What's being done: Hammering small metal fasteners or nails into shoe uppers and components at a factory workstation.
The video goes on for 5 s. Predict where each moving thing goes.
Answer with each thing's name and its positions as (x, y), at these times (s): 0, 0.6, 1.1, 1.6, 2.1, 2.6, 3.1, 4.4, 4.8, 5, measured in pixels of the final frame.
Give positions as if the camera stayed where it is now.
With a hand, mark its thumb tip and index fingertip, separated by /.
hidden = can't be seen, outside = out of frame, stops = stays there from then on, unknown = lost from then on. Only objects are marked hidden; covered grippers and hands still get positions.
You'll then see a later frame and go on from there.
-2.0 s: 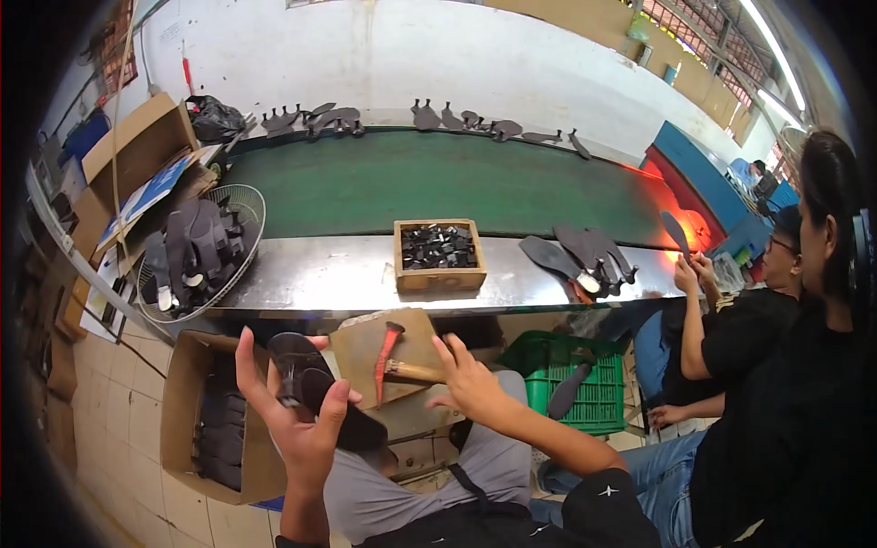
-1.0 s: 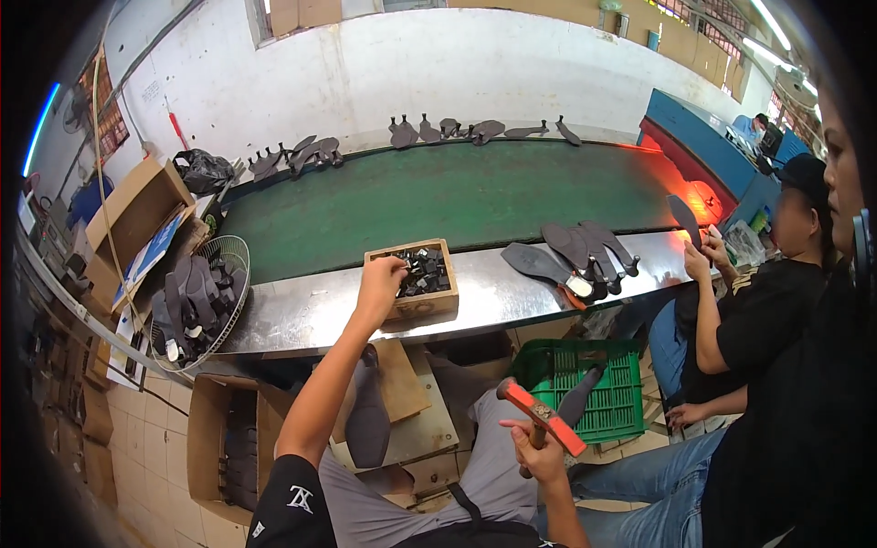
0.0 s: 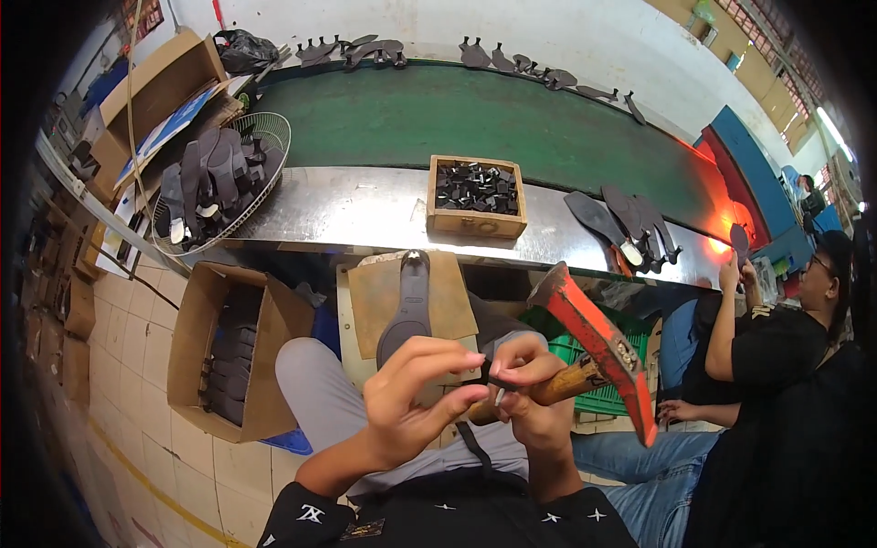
red-headed hammer with wooden handle: (573, 377) (530, 335) (467, 262) (424, 283) (432, 278) (446, 289) (452, 286) (440, 325) stops
dark high-heel shoe sole: (410, 312) (410, 312) (422, 350) (425, 354) (423, 353) (421, 354) (421, 351) (458, 494) (415, 354) (239, 161)
small black heel tip: (488, 373) (474, 351) (427, 275) (422, 277) (418, 279) (414, 282) (413, 284) (470, 444) hidden hidden
left hand: (480, 395)/(473, 370) (432, 313)/(416, 280) (422, 297)/(413, 279) (417, 301)/(409, 282) (417, 295)/(411, 279) (414, 296)/(414, 279) (422, 311)/(384, 246) (476, 461)/(493, 479) (354, 286)/(363, 285) (210, 155)/(205, 163)
right hand: (494, 399)/(499, 377) (481, 359)/(483, 344) (438, 284)/(439, 271) (433, 293)/(423, 272) (433, 289)/(427, 271) (457, 314)/(455, 282) (461, 323)/(459, 283) (493, 439)/(452, 444) (536, 358)/(513, 348) (591, 341)/(574, 335)

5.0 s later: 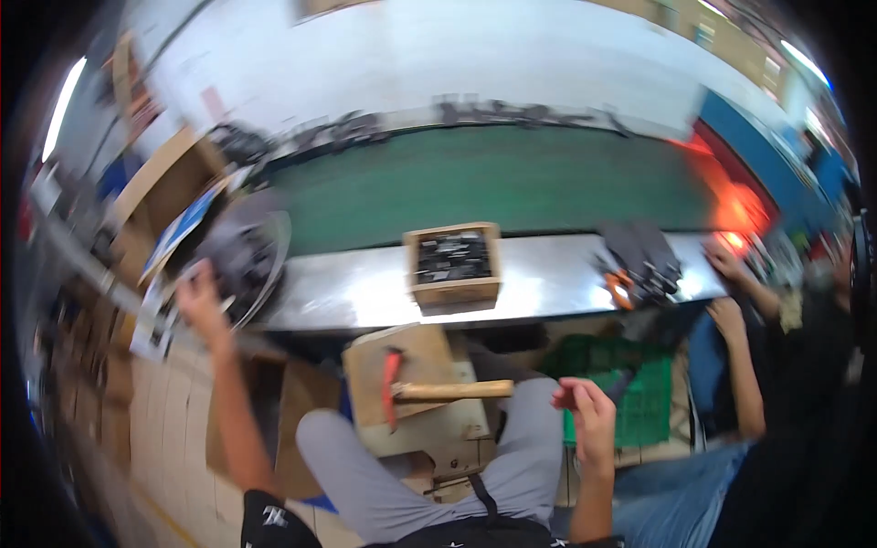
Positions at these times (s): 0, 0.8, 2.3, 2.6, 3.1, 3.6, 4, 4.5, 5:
red-headed hammer with wooden handle: (428, 392) (428, 392) (567, 385) (572, 367) (484, 413) (432, 315) (380, 336) (372, 344) (386, 362)
dark high-heel shoe sole: hidden (631, 226) (386, 386) (386, 386) (386, 386) (402, 400) (411, 415) stops
small black heel tip: hidden hidden hidden (439, 264) (424, 404) (411, 342) hidden hidden hidden
left hand: (203, 266)/(201, 271) (319, 317)/(303, 277) (448, 244)/(445, 241) (433, 259)/(440, 262) (401, 402)/(414, 393) (397, 347)/(388, 334) (398, 362)/(390, 348) (396, 362)/(387, 342) (395, 361)/(393, 349)
right hand: (577, 386)/(560, 382) (618, 184)/(616, 190) (533, 398)/(523, 394) (532, 373)/(522, 358) (423, 416)/(421, 389) (417, 350)/(417, 336) (400, 353)/(396, 341) (403, 358)/(390, 342) (419, 388)/(418, 358)

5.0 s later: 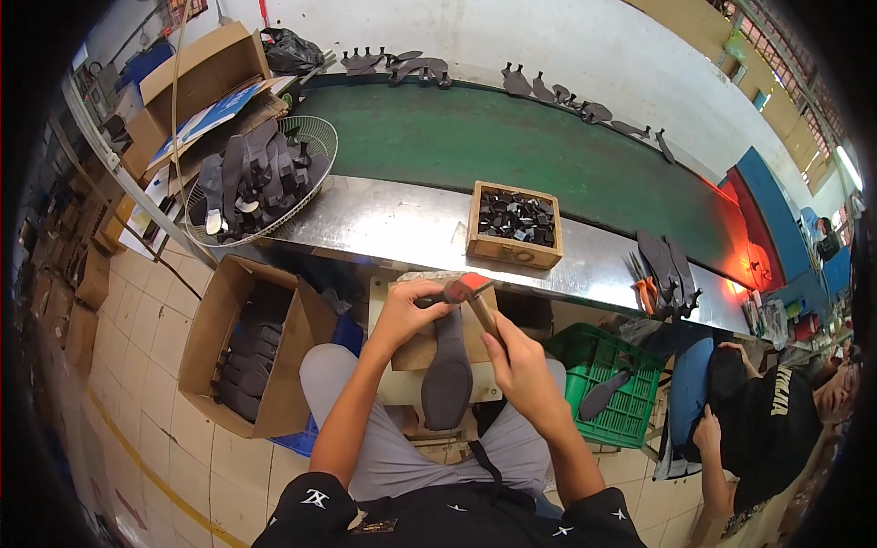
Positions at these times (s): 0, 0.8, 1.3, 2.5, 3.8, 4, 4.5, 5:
red-headed hammer with wooden handle: (478, 304) (507, 313) (436, 350) (448, 344) (419, 331) (456, 295) (403, 328) (448, 333)
dark high-heel shoe sole: (447, 367) (445, 380) (452, 498) (457, 505) (401, 377) (424, 369) (445, 419) (490, 516)
small black heel tip: hidden hidden (481, 449) (486, 450) hidden hidden hidden (530, 464)
left hand: (447, 308)/(447, 295) (448, 341)/(450, 320) (479, 471)/(485, 469) (486, 472)/(473, 474) (400, 323)/(389, 288) (408, 316)/(402, 291) (431, 397)/(439, 395) (520, 478)/(523, 484)
right hand: (491, 340)/(495, 309) (505, 342)/(512, 302) (484, 461)/(464, 435) (468, 367)/(478, 333) (447, 375)/(450, 343) (470, 344)/(482, 301) (428, 349)/(423, 318) (541, 473)/(523, 448)

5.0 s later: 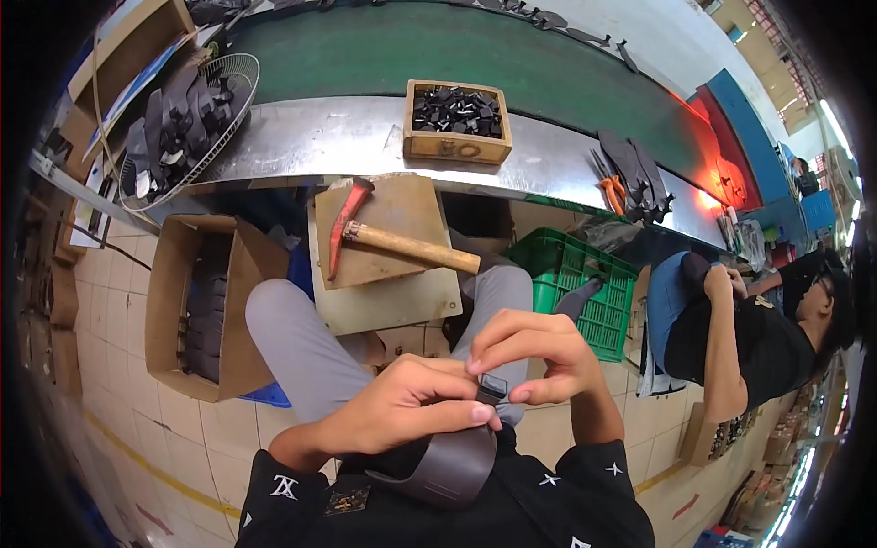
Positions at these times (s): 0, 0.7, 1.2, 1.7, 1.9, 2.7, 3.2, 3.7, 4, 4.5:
red-headed hammer with wooden handle: (386, 241) (386, 241) (386, 241) (386, 241) (386, 241) (386, 241) (386, 241) (468, 266) (554, 362) (551, 312)
dark high-heel shoe sole: (449, 459) (455, 513) (437, 434) (392, 273) (564, 329) hidden hidden hidden hidden hidden
dark high-heel shoe sole: hidden hidden hidden hidden hidden (628, 167) (401, 164) (377, 268) (380, 257) (380, 257)
small black heel tip: (492, 389) (527, 474) (482, 354) (281, 181) hidden hidden hidden hidden hidden hidden
left hand: (481, 408)/(488, 414) (497, 493)/(509, 500) (468, 379)/(479, 386) (310, 188)/(323, 177) (555, 269)/(562, 255) (554, 290)/(565, 264) (400, 181)/(378, 138) (362, 181)/(359, 167) (399, 141)/(391, 126) (443, 113)/(444, 109)
right hand: (506, 400)/(481, 369) (526, 483)/(515, 448) (507, 366)/(491, 340) (505, 334)/(488, 338) (547, 348)/(525, 345) (633, 165)/(634, 166) (472, 146)/(492, 105) (491, 290)/(495, 264) (523, 343)/(518, 334) (532, 304)/(524, 300)

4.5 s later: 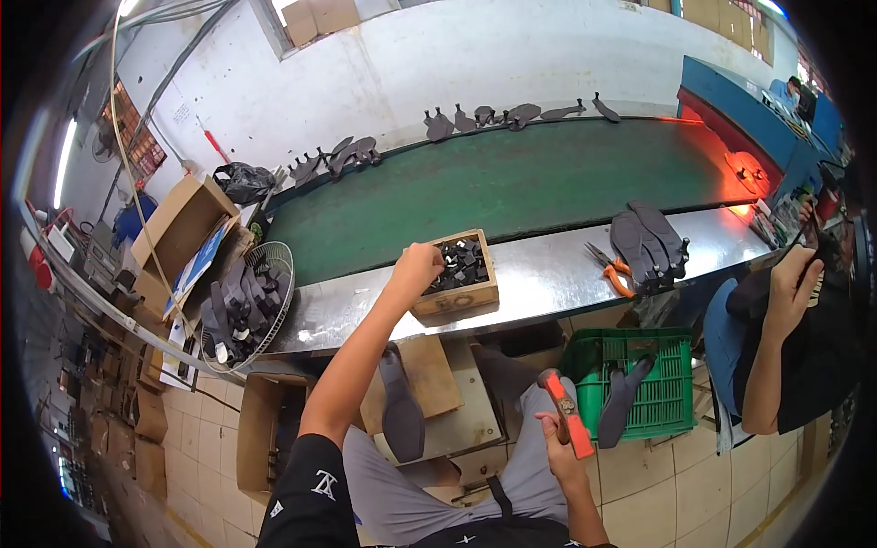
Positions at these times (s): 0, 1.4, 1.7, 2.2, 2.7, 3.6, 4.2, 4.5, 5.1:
red-headed hammer with wooden handle: (563, 422) (423, 330) (410, 342) (403, 360) (413, 371) (422, 359) (422, 401) stops
dark high-heel shoe sole: (400, 407) (410, 409) (431, 420) (432, 422) (430, 425) (433, 440) (439, 543) outside outside
small black heel tip: hidden (402, 354) (394, 361) (397, 363) (399, 365) (409, 395) (424, 485) (436, 499) (451, 516)
left hand: (437, 270)/(437, 265) (394, 357)/(384, 348) (407, 373)/(395, 360) (405, 375)/(398, 363) (400, 375)/(397, 361) (412, 404)/(410, 393) (426, 503)/(437, 518) (438, 513)/(469, 527) (454, 533)/(483, 544)
right hand: (544, 419)/(539, 416) (409, 361)/(410, 350) (404, 362)/(404, 349) (409, 368)/(403, 355) (412, 395)/(412, 371) (417, 380)/(403, 348) (423, 473)/(416, 486) (434, 485)/(425, 501) (446, 501)/(431, 520)

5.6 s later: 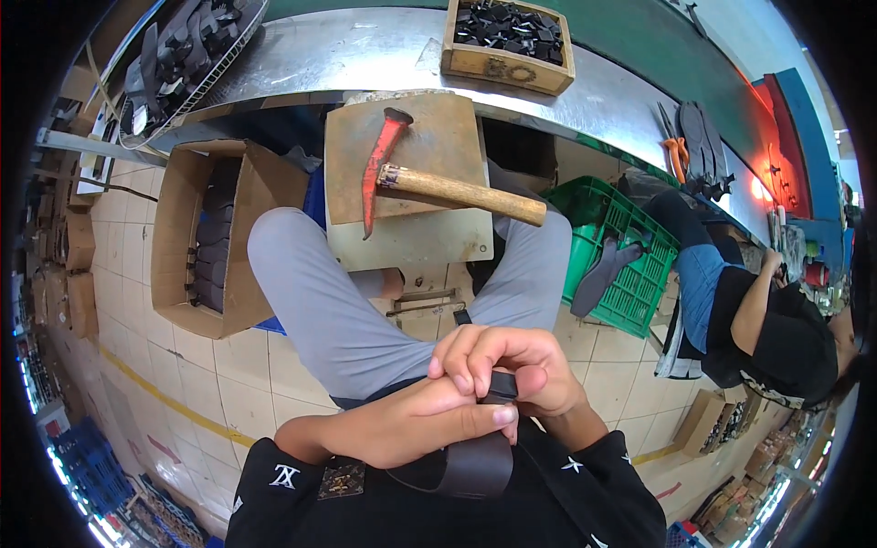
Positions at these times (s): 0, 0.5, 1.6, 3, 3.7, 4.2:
red-headed hammer with wooden handle: (433, 185) (433, 185) (433, 185) (433, 185) (433, 185) (571, 283)
dark high-heel shoe sole: (469, 463) (470, 468) (490, 441) hidden hidden hidden
dark high-heel shoe sole: hidden hidden hidden (718, 146) (283, 269) (416, 172)
small black heel tip: (502, 386) (490, 398) (501, 356) hidden hidden hidden
left hand: (509, 410)/(511, 437) (500, 426)/(506, 429) (514, 381)/(522, 366) (400, 547)/(543, 480) (391, 200)/(290, 77) (432, 125)/(394, 64)
right hand: (551, 376)/(470, 390) (559, 409)/(477, 363) (536, 437)/(483, 384) (740, 136)/(734, 145) (432, 237)/(464, 124) (555, 298)/(558, 300)

